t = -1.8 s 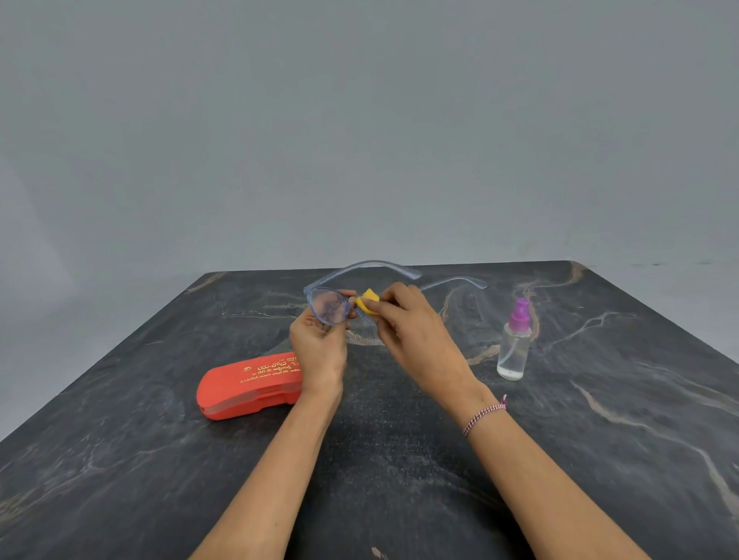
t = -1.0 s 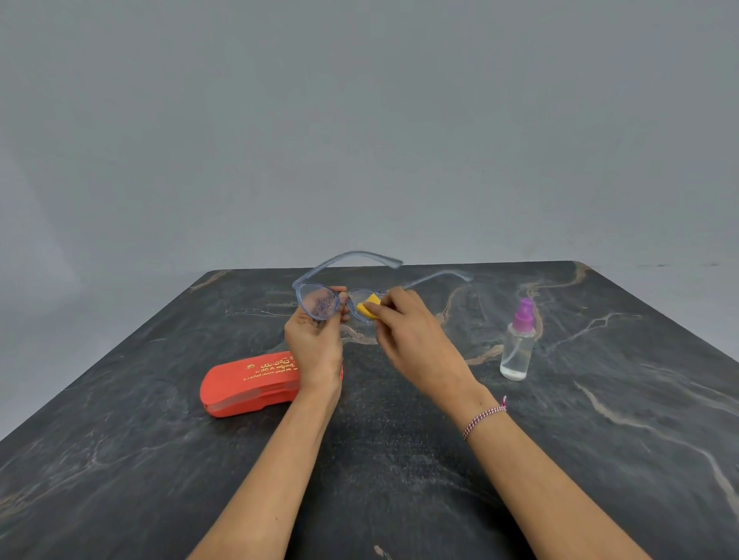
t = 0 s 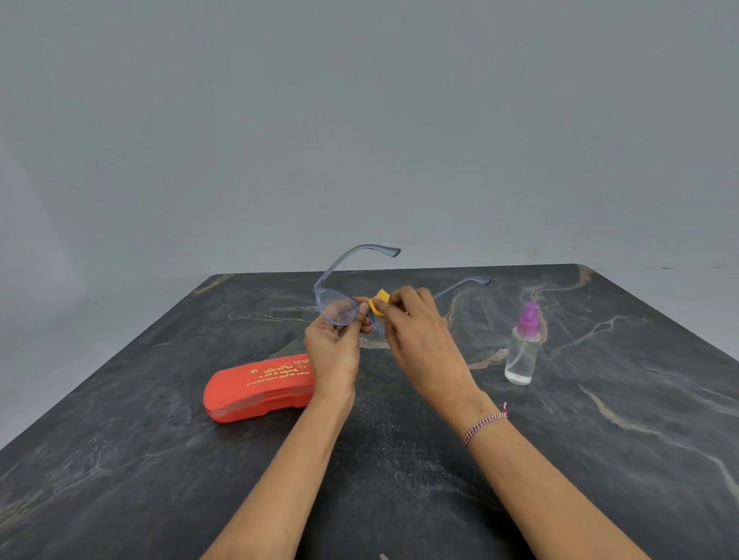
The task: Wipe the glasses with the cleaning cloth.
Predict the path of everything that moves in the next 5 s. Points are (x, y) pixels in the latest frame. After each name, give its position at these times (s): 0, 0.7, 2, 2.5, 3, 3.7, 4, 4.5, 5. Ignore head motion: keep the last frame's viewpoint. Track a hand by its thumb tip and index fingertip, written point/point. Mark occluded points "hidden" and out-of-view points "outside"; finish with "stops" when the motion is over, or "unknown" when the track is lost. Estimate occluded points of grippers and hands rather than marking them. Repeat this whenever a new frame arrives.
blue-framed glasses: (365, 303) (369, 304) (340, 302) (346, 302) (346, 303) (378, 304) (384, 306) (395, 307) (413, 306)
yellow cleaning cloth: (379, 303) (384, 301) (383, 305) (387, 299) (376, 308) (424, 295) (427, 294) (436, 284) (424, 287)
left hand: (364, 306)/(366, 301) (366, 306)/(368, 300) (339, 297)/(341, 291) (346, 300)/(347, 295) (347, 300)/(349, 294) (364, 310)/(367, 306) (324, 291)/(343, 302) (344, 308)/(349, 311) (371, 314)/(371, 320)
right hand: (393, 327)/(381, 306) (396, 317)/(386, 302) (395, 322)/(382, 302) (392, 310)/(387, 295) (382, 320)/(377, 301) (419, 291)/(416, 289) (427, 288)/(419, 287) (435, 283)/(428, 265) (421, 294)/(420, 276)

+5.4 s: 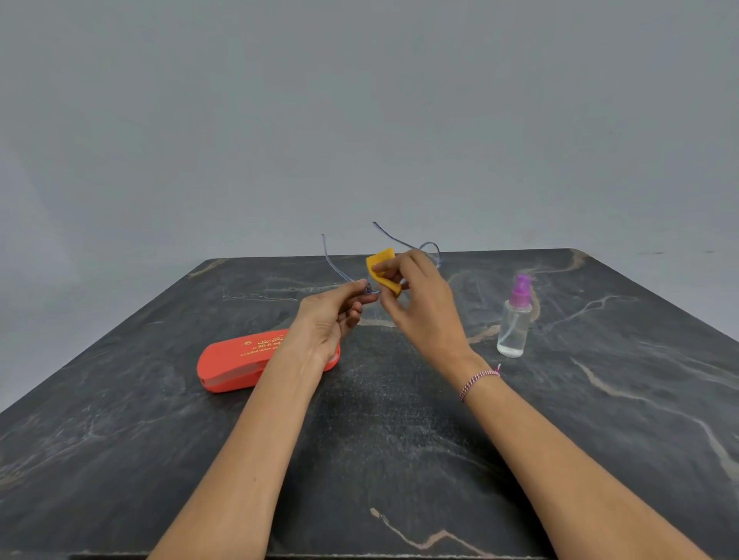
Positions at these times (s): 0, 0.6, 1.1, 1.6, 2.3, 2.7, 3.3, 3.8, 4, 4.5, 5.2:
blue-framed glasses: (405, 277) (414, 279) (407, 279) (411, 281) (407, 279) (402, 276) (404, 266) (402, 262) (409, 275) (396, 260) (409, 278)
yellow cleaning cloth: (382, 269) (400, 259) (395, 264) (400, 261) (392, 266) (389, 269) (400, 263) (405, 258) (392, 258) (397, 267) (390, 254)
left hand: (367, 283)/(367, 289) (376, 277)/(379, 286) (370, 279)/(372, 287) (373, 280)/(375, 288) (368, 276)/(369, 285) (364, 272)/(366, 282) (362, 270)/(366, 277) (357, 269)/(362, 278) (368, 276)/(370, 285) (351, 265)/(356, 274) (371, 275)/(376, 284)
right hand: (381, 286)/(380, 271) (403, 270)/(399, 256) (392, 277)/(392, 264) (395, 269)/(396, 255) (389, 275)/(388, 261) (385, 279)/(383, 263) (392, 271)/(392, 254) (402, 267)/(399, 251) (392, 269)/(387, 250) (397, 274)/(390, 258) (396, 265)/(389, 248)

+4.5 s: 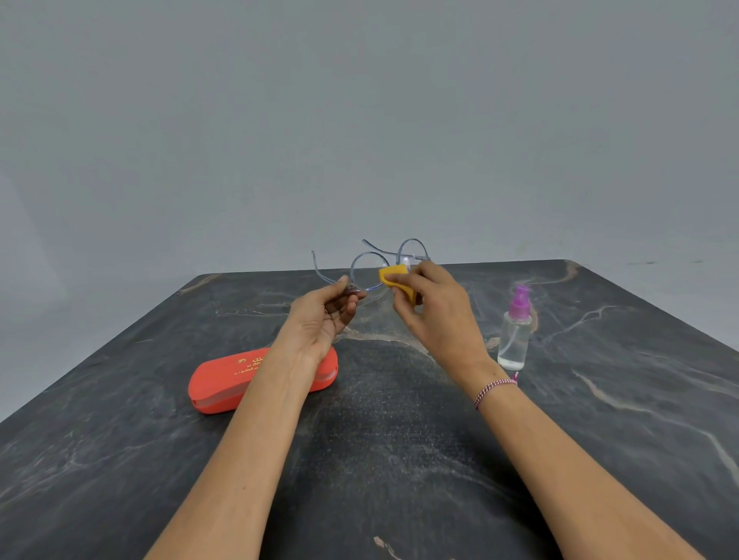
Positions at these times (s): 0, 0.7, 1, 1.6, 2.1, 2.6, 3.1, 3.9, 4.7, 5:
blue-framed glasses: (394, 272) (408, 291) (406, 291) (411, 286) (402, 269) (402, 267) (404, 273) (407, 289) (398, 277) (395, 275)
yellow cleaning cloth: (395, 279) (388, 266) (376, 278) (400, 266) (398, 276) (406, 269) (406, 272) (366, 295) (380, 292) (415, 274)
left hand: (349, 278)/(354, 288) (369, 288)/(374, 297) (367, 293)/(372, 299) (368, 288)/(371, 298) (358, 282)/(365, 289) (355, 280)/(362, 287) (358, 282)/(365, 290) (357, 298)/(365, 298) (352, 282)/(357, 291) (343, 279)/(348, 288)
right hand: (396, 287)/(388, 271) (394, 278)/(387, 260) (377, 294)/(367, 277) (397, 273)/(394, 255) (393, 281)/(397, 272) (402, 279)/(403, 267) (400, 283)/(402, 271) (363, 308)/(363, 296) (377, 298)/(380, 285) (412, 281)/(413, 269)

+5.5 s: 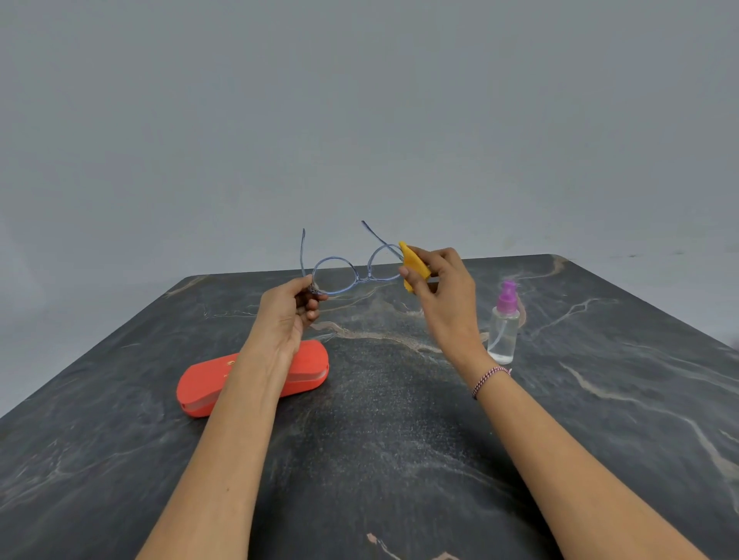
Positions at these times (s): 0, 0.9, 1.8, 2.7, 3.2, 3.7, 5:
blue-framed glasses: (364, 278) (369, 277) (352, 282) (359, 284) (348, 282) (337, 275) (339, 275)
yellow cleaning cloth: (413, 264) (420, 271) (367, 278) (387, 266) (388, 268) (375, 276) (367, 268)
left hand: (311, 278)/(316, 285) (363, 279)/(363, 272) (348, 278)/(352, 281) (356, 278)/(360, 284) (344, 271)/(347, 282) (335, 268)/(335, 279) (332, 268)/(343, 273)
right hand: (403, 262)/(408, 243) (408, 262)/(409, 252) (369, 292)/(366, 272) (396, 283)/(386, 258) (397, 283)/(386, 259) (388, 292)/(374, 271) (387, 295)/(365, 265)

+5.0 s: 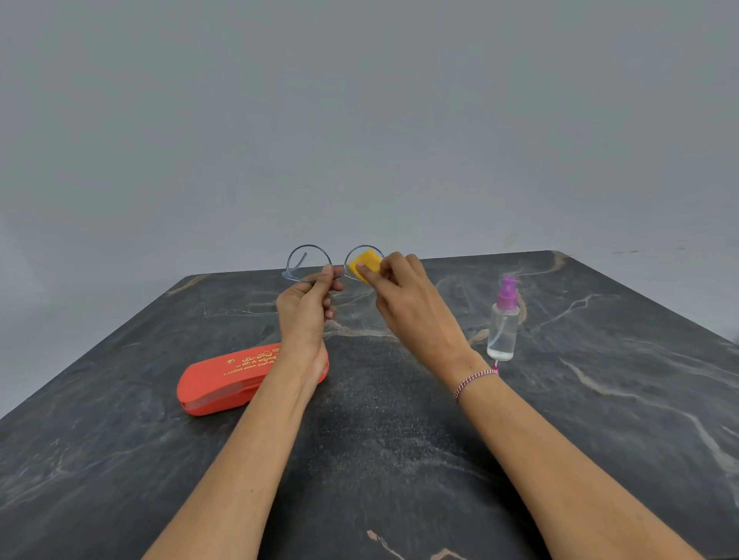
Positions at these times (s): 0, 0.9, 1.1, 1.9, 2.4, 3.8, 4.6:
blue-framed glasses: (338, 272) (354, 279) (356, 277) (325, 268) (353, 276) (342, 268) (356, 281)
yellow cleaning cloth: (366, 266) (363, 264) (370, 256) (362, 266) (380, 255) (380, 296) (400, 277)
left hand: (331, 266)/(342, 271) (346, 271)/(354, 280) (348, 270)/(357, 275) (315, 262)/(328, 264) (345, 272)/(357, 274) (331, 264)/(344, 266) (357, 280)/(360, 280)
right hand: (386, 292)/(364, 262) (379, 293)/(358, 260) (390, 286)/(369, 252) (379, 299)/(357, 259) (393, 286)/(378, 248) (393, 294)/(388, 285) (408, 269)/(417, 259)

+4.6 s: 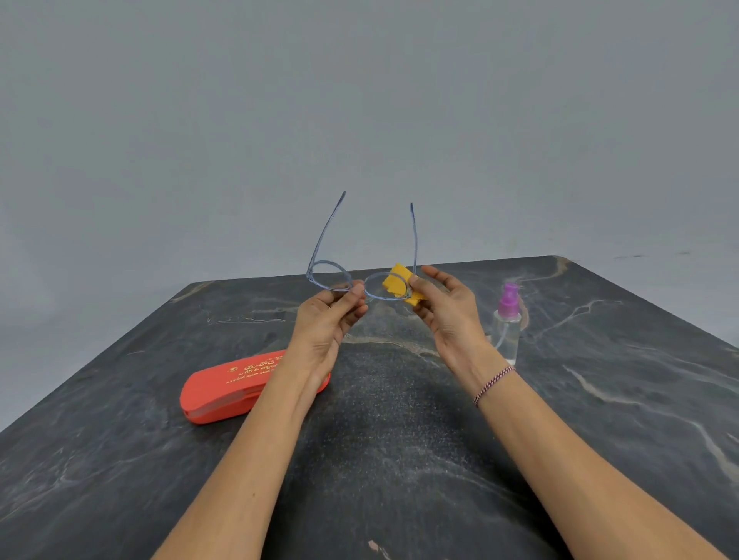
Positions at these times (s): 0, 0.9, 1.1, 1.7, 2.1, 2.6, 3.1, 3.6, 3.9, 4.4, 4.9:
blue-framed glasses: (358, 289) (341, 293) (351, 294) (351, 292) (352, 299) (349, 292) (331, 302) (339, 293) (340, 291) (342, 294) (312, 295)
yellow cleaning cloth: (402, 284) (390, 278) (395, 279) (397, 279) (427, 257) (395, 289) (431, 242) (406, 272) (390, 290) (392, 289) (421, 249)
left hand: (359, 288)/(362, 288) (343, 288)/(345, 284) (351, 290)/(353, 285) (349, 287)/(352, 284) (352, 291)/(354, 292) (346, 284)/(347, 290) (330, 292)/(332, 295) (339, 287)/(341, 287) (339, 284)/(341, 285) (339, 287)/(341, 288) (309, 285)/(312, 287)
right hand: (409, 276)/(419, 266) (401, 282)/(397, 272) (397, 282)/(401, 274) (390, 283)/(397, 274) (419, 258)/(425, 256) (385, 291)/(389, 289) (424, 251)/(433, 233) (397, 274)/(402, 272) (380, 292)/(384, 293) (382, 290)/(388, 291) (412, 256)/(423, 244)

